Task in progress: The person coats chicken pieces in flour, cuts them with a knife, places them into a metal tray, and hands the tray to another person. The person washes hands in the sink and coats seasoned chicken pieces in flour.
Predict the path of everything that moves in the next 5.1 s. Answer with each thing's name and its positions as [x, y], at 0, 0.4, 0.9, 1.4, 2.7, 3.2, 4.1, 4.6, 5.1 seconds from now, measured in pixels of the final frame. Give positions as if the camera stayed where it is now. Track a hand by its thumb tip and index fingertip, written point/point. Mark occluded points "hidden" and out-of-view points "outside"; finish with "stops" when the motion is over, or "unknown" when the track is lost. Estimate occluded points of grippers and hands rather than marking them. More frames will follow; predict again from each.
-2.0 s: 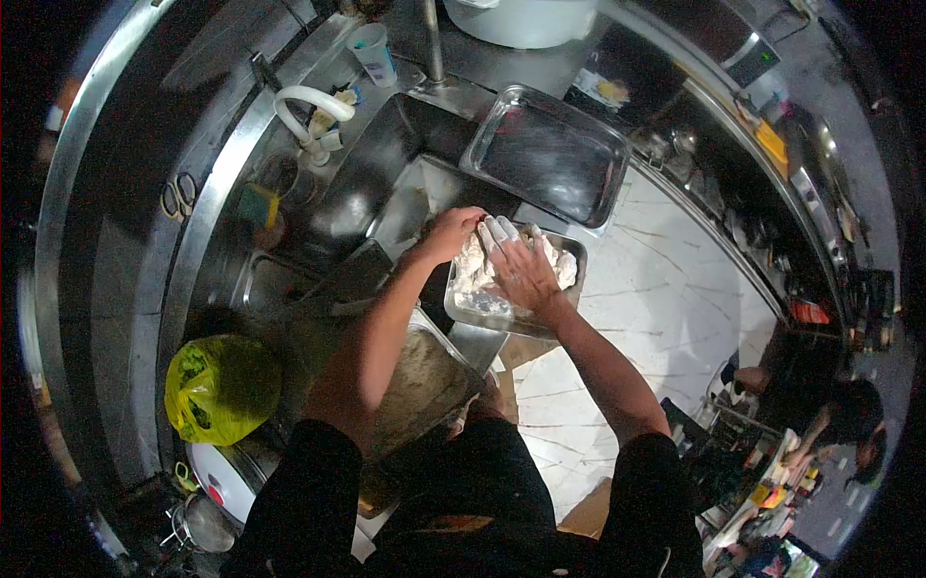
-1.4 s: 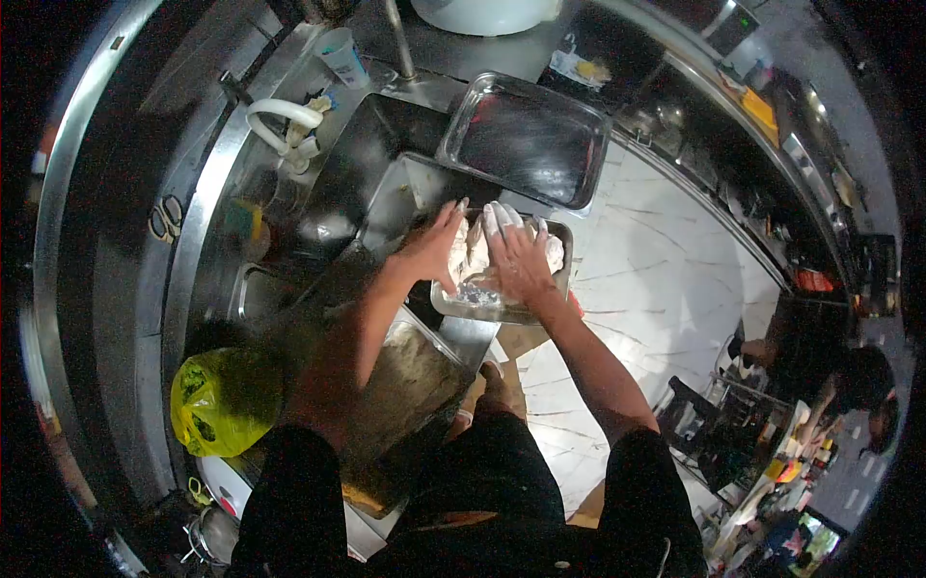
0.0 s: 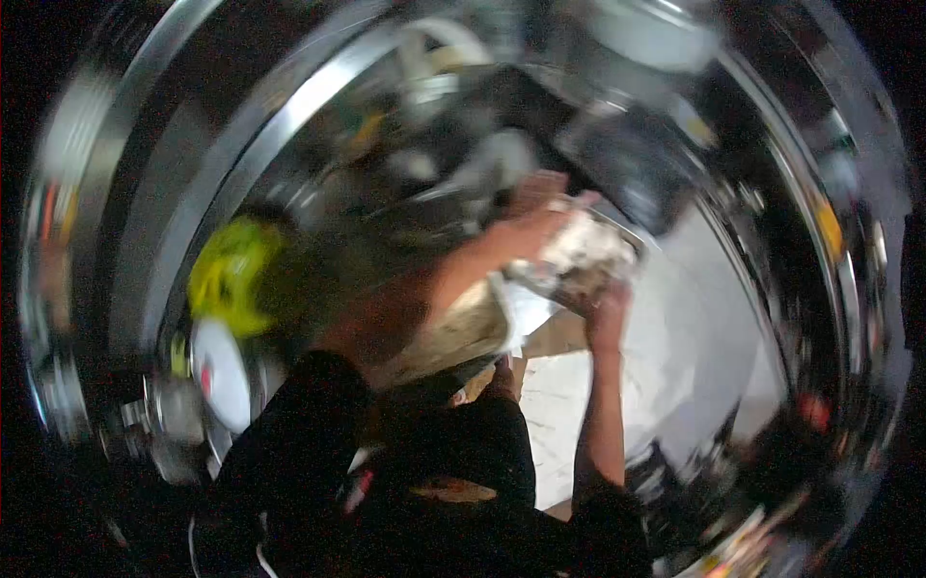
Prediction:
chicken thigh piece: hidden hidden hidden hidden hidden hidden [318, 404] [398, 336] [400, 322]
left hand: [548, 270]/[595, 195] [337, 406]/[288, 371] [259, 482]/[251, 477] [270, 495]/[272, 491] [267, 504]/[258, 506] [254, 500]/[245, 500] [309, 418]/[309, 399] [341, 323]/[322, 306] [338, 324]/[323, 310]
right hand: [584, 300]/[598, 285] [463, 353]/[463, 330] [339, 373]/[342, 357] [280, 462]/[272, 451] [273, 461]/[271, 454] [264, 461]/[262, 454] [326, 408]/[326, 396] [393, 329]/[396, 322] [393, 331]/[398, 313]

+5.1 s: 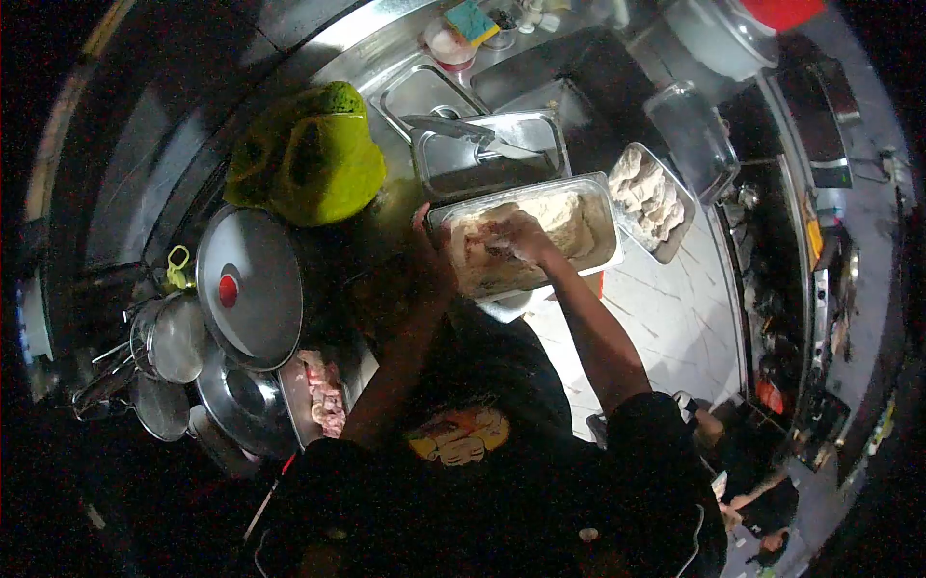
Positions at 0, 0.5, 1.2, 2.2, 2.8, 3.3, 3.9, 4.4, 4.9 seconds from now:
chicken thigh piece: [492, 234] [550, 226] [523, 249] [499, 241] [514, 232] [507, 230] [523, 227] [512, 233] [508, 243]
left hand: [444, 225]/[425, 207] [445, 224]/[428, 209] [445, 224]/[426, 211] [446, 224]/[428, 212] [445, 224]/[425, 212] [446, 226]/[428, 214] [446, 224]/[427, 211] [485, 243]/[461, 213] [495, 239]/[499, 235]
right hand: [486, 242]/[487, 225] [545, 236]/[563, 215] [507, 250]/[510, 231] [504, 263]/[492, 236] [505, 246]/[517, 226] [500, 252]/[507, 229] [523, 249]/[530, 221] [516, 256]/[511, 231] [540, 243]/[535, 222]

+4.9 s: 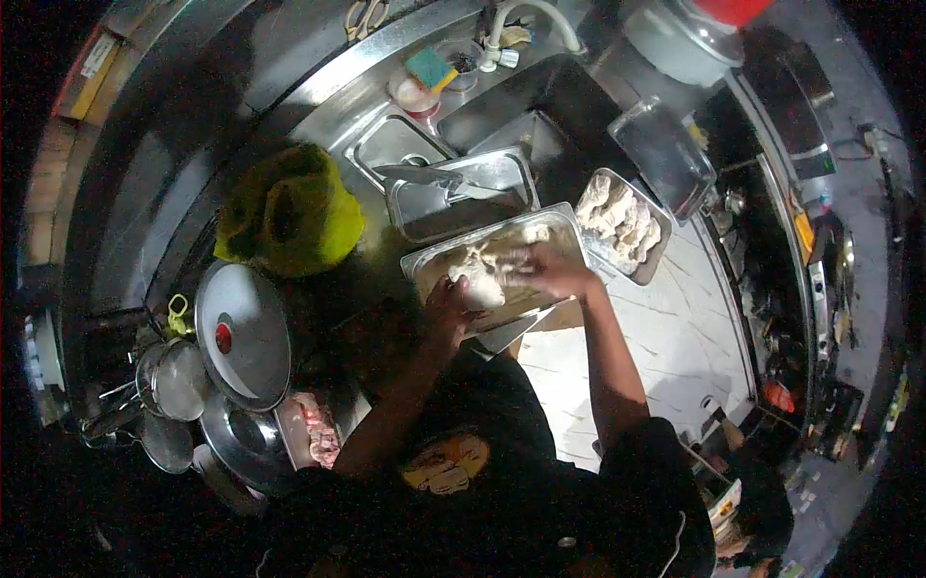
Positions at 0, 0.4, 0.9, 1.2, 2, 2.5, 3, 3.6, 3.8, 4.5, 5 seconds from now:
chicken thigh piece: [476, 283] [466, 303] [463, 273] [463, 279] [473, 284] [475, 289] [468, 282] [466, 278] [468, 279] [470, 287] [467, 294]
large kitchen knife: [438, 178] [435, 174] [510, 187] [468, 238] [481, 264] [480, 234] [474, 248] [474, 263] [465, 242] [458, 172] [461, 195]
left hand: [462, 280]/[468, 276] [440, 275]/[464, 274] [439, 249]/[480, 250] [448, 247]/[478, 247] [458, 250]/[483, 251] [465, 260]/[487, 262] [452, 254]/[477, 254] [447, 249]/[471, 247] [453, 251]/[478, 247] [471, 295]/[457, 253] [466, 271]/[476, 267]
right hand: [502, 281]/[500, 261] [458, 189]/[467, 170] [538, 253]/[548, 223] [502, 316]/[502, 298] [510, 343]/[506, 311] [509, 318]/[504, 299] [504, 326]/[504, 320] [506, 343]/[504, 338] [506, 323]/[504, 315] [494, 182]/[499, 186] [500, 194]/[498, 177]

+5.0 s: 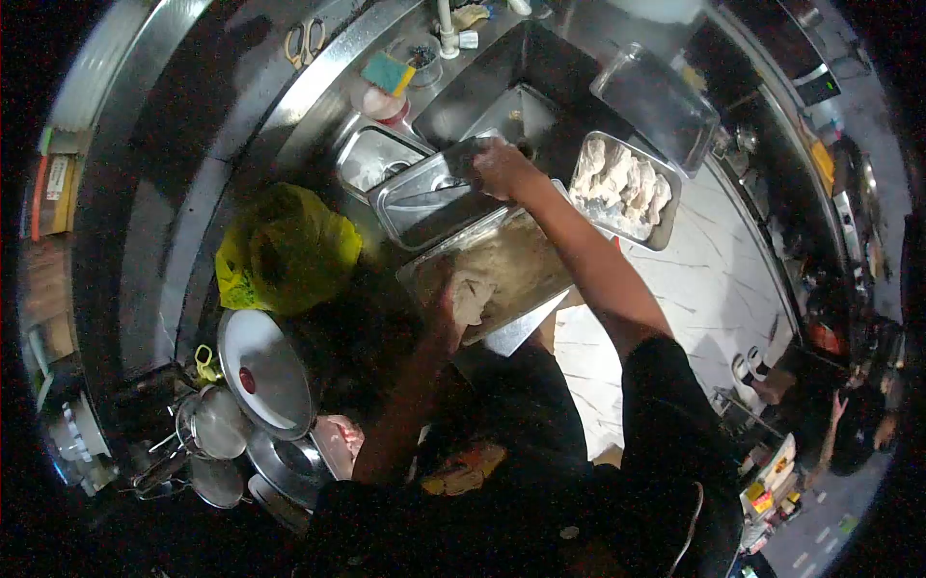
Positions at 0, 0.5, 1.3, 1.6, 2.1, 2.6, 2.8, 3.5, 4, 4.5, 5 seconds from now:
chicken thigh piece: [470, 295] [459, 291] [467, 285] [464, 282] [477, 283] [474, 278] [473, 276] [468, 272] [483, 273] [485, 264] [630, 209]
left hand: [463, 272]/[476, 265] [434, 271]/[458, 269] [473, 280]/[470, 257] [442, 271]/[468, 260] [461, 271]/[486, 261] [460, 261]/[484, 254] [456, 264]/[482, 258] [465, 257]/[462, 254] [461, 263]/[469, 254] [435, 278]/[448, 272] [471, 302]/[451, 273]
right hand: [486, 184]/[481, 166] [505, 244]/[516, 224] [488, 299]/[483, 279] [480, 305]/[482, 273] [503, 317]/[496, 280] [489, 313]/[485, 277] [487, 313]/[482, 283] [500, 290]/[507, 281] [488, 289]/[498, 253] [492, 276]/[508, 251] [638, 213]/[637, 201]

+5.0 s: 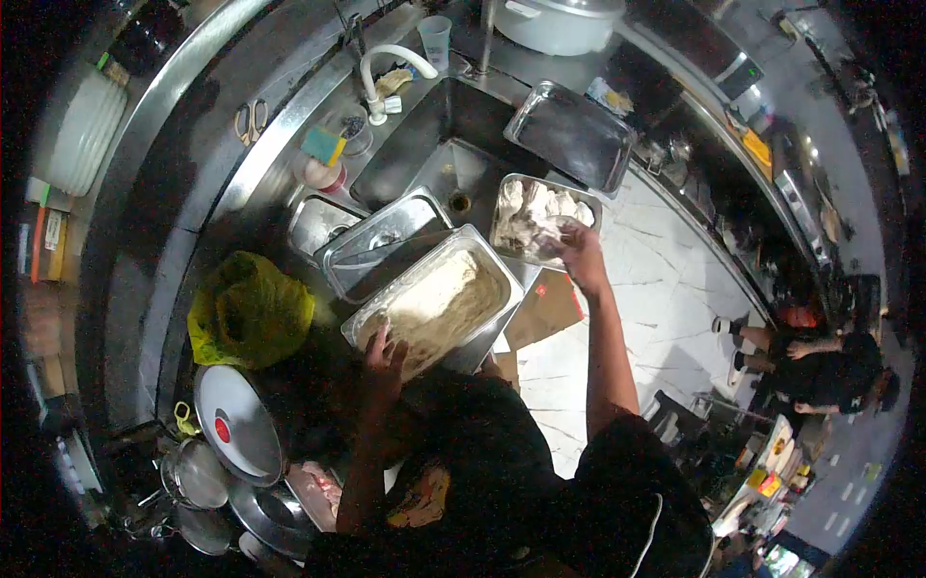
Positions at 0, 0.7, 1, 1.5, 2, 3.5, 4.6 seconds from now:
chicken thigh piece: [538, 238] [430, 299] [427, 319] [413, 325] [414, 309] [532, 226] hidden
left hand: [405, 342]/[388, 320] [371, 343]/[357, 324] [371, 342]/[354, 320] [376, 346]/[359, 322] [378, 347]/[365, 322] [397, 350]/[370, 328] [328, 542]/[313, 547]
right hand: [546, 240]/[545, 230] [441, 302]/[426, 288] [423, 340]/[419, 332] [416, 335]/[400, 325] [424, 316]/[415, 305] [531, 232]/[529, 223] [331, 440]/[318, 423]

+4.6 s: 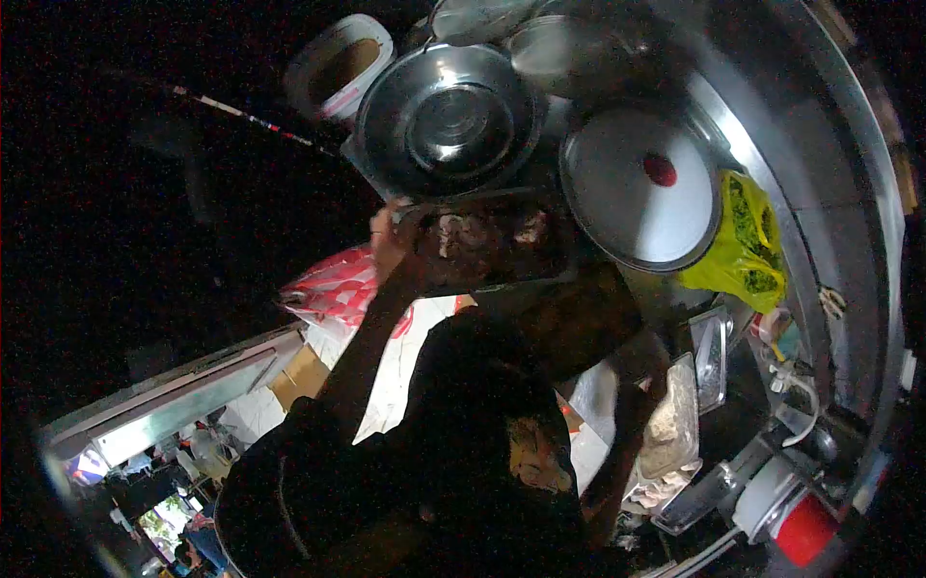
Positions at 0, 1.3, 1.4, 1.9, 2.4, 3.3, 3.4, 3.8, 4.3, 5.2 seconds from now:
large kitchen knife: [703, 373] [703, 373] [703, 373] [703, 373] [703, 373] [723, 378] [732, 393] [749, 432] [732, 424] [708, 421]
raw chicken drumstick: hidden hidden [534, 245] [659, 356] [707, 386] [722, 375] [727, 386] [713, 397] [700, 402] [709, 383]
left hand: [437, 237]/[428, 207] [415, 227]/[381, 201] [434, 229]/[406, 198] [600, 297]/[601, 311] [718, 341]/[730, 367] [735, 343]/[740, 369] [747, 356]/[748, 377] [739, 370]/[726, 390] [729, 379]/[718, 398] [738, 366]/[727, 384]
right hand: [634, 360]/[650, 344] [493, 245]/[498, 231] [517, 249]/[523, 236] [668, 397]/[675, 384] [688, 420]/[693, 412] [708, 413]/[714, 406] [719, 421]/[725, 415] [697, 464]/[706, 457] [675, 465]/[681, 461] [663, 457]/[667, 449]

